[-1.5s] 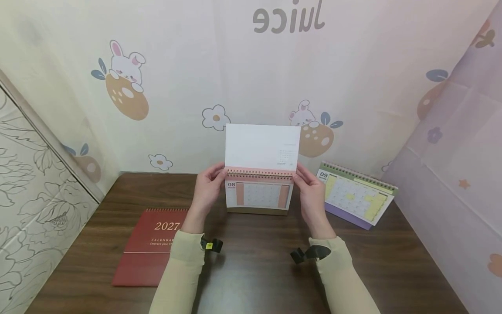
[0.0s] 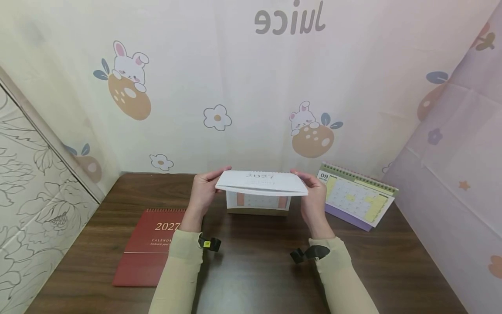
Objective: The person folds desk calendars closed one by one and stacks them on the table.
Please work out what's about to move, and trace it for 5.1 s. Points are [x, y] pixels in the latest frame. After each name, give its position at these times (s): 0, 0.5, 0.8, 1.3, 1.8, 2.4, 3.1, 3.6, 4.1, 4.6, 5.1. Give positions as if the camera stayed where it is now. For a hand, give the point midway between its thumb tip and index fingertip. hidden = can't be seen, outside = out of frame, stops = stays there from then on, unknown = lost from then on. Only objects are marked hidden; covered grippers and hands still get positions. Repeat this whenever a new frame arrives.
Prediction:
white desk calendar with tan base: [260, 191] [261, 195] [261, 196] [259, 195] [260, 194] [259, 194] [259, 193] [259, 194] [258, 195] [257, 209] [257, 228]
left hand: [234, 171] [234, 173] [234, 174] [234, 176] [232, 175] [235, 182] [236, 191] [236, 196] [233, 198] [230, 213] [229, 231]
right hand: [302, 176] [303, 176] [303, 177] [302, 179] [307, 180] [301, 184] [297, 196] [296, 200] [297, 203] [299, 217] [299, 236]

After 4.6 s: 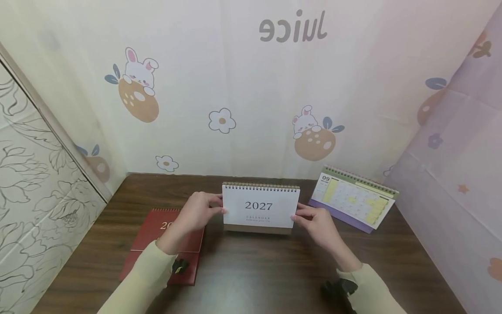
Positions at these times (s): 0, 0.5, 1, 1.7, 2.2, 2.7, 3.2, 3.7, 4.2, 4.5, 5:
white desk calendar with tan base: [260, 208] [259, 226] [258, 229] [258, 229] [260, 224] [261, 218] [261, 219] [261, 229] [258, 241] [259, 244] [259, 247]
left hand: [233, 211] [231, 229] [231, 234] [230, 241] [230, 236] [232, 224] [234, 221] [235, 229] [235, 239] [236, 243] [236, 249]
right hand: [300, 217] [300, 235] [300, 244] [299, 247] [302, 242] [303, 232] [303, 230] [303, 235] [299, 245] stops

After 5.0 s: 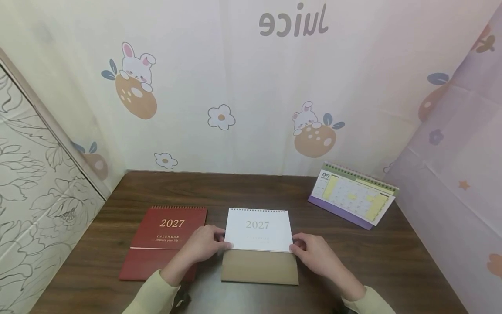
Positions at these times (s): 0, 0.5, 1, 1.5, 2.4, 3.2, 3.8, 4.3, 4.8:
left hand: [236, 246] [236, 241] [238, 241] [252, 252] [258, 268] [247, 252] [237, 243] [237, 242] [233, 240]
right hand: [299, 246] [300, 247] [299, 245] [290, 252] [282, 271] [289, 259] [301, 253] [300, 256] [301, 257]

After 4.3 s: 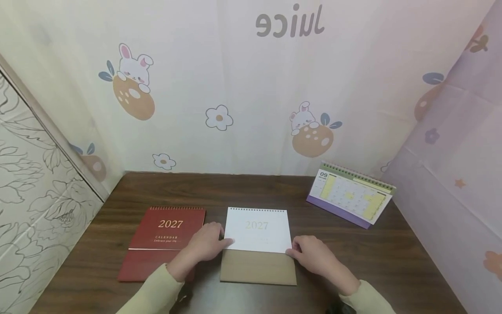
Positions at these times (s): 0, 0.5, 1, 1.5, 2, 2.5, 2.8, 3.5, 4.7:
white desk calendar with tan base: [257, 244] [257, 244] [252, 244] [231, 237] [203, 241] [180, 244] [170, 244] [166, 243] [166, 244]
left hand: [235, 242] [232, 240] [227, 238] [208, 232] [179, 234] [155, 238] [143, 237] [141, 232] [281, 207]
right hand: [299, 255] [300, 256] [295, 254] [274, 248] [242, 251] [220, 254] [209, 252] [207, 249] [308, 225]

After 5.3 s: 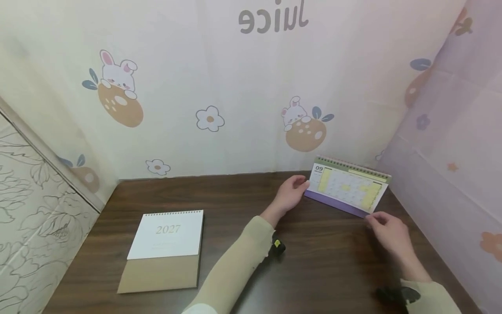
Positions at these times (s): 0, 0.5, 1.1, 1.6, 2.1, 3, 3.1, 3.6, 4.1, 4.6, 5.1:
purple desk calendar: [347, 188] [349, 188] [348, 189] [345, 193] [343, 196] [346, 190] [346, 190] [347, 190] [347, 192] [344, 197] [345, 199]
left hand: [315, 180] [326, 170] [328, 167] [321, 167] [320, 166] [323, 158] [323, 158] [322, 159] [323, 161] [323, 164] [320, 166]
right hand: [377, 218] [400, 197] unknown

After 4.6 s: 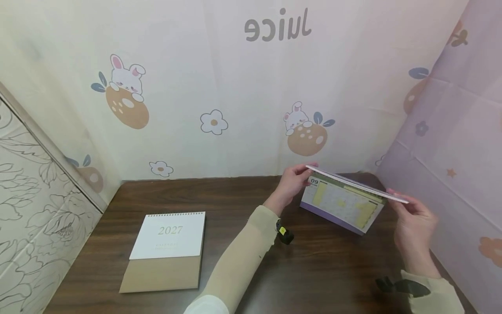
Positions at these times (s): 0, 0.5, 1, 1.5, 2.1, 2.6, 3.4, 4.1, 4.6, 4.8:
purple desk calendar: [345, 200] [345, 202] [341, 206] [341, 204] [340, 201] [340, 201] [336, 198] [302, 199] [275, 203] [269, 207]
left hand: [324, 167] [321, 169] [317, 174] [317, 173] [319, 178] [319, 176] [313, 178] [281, 180] [251, 190] [245, 195]
right hand: [401, 194] [399, 200] [394, 205] [392, 205] [391, 205] [389, 202] [381, 199] [346, 198] [316, 199] [310, 200]

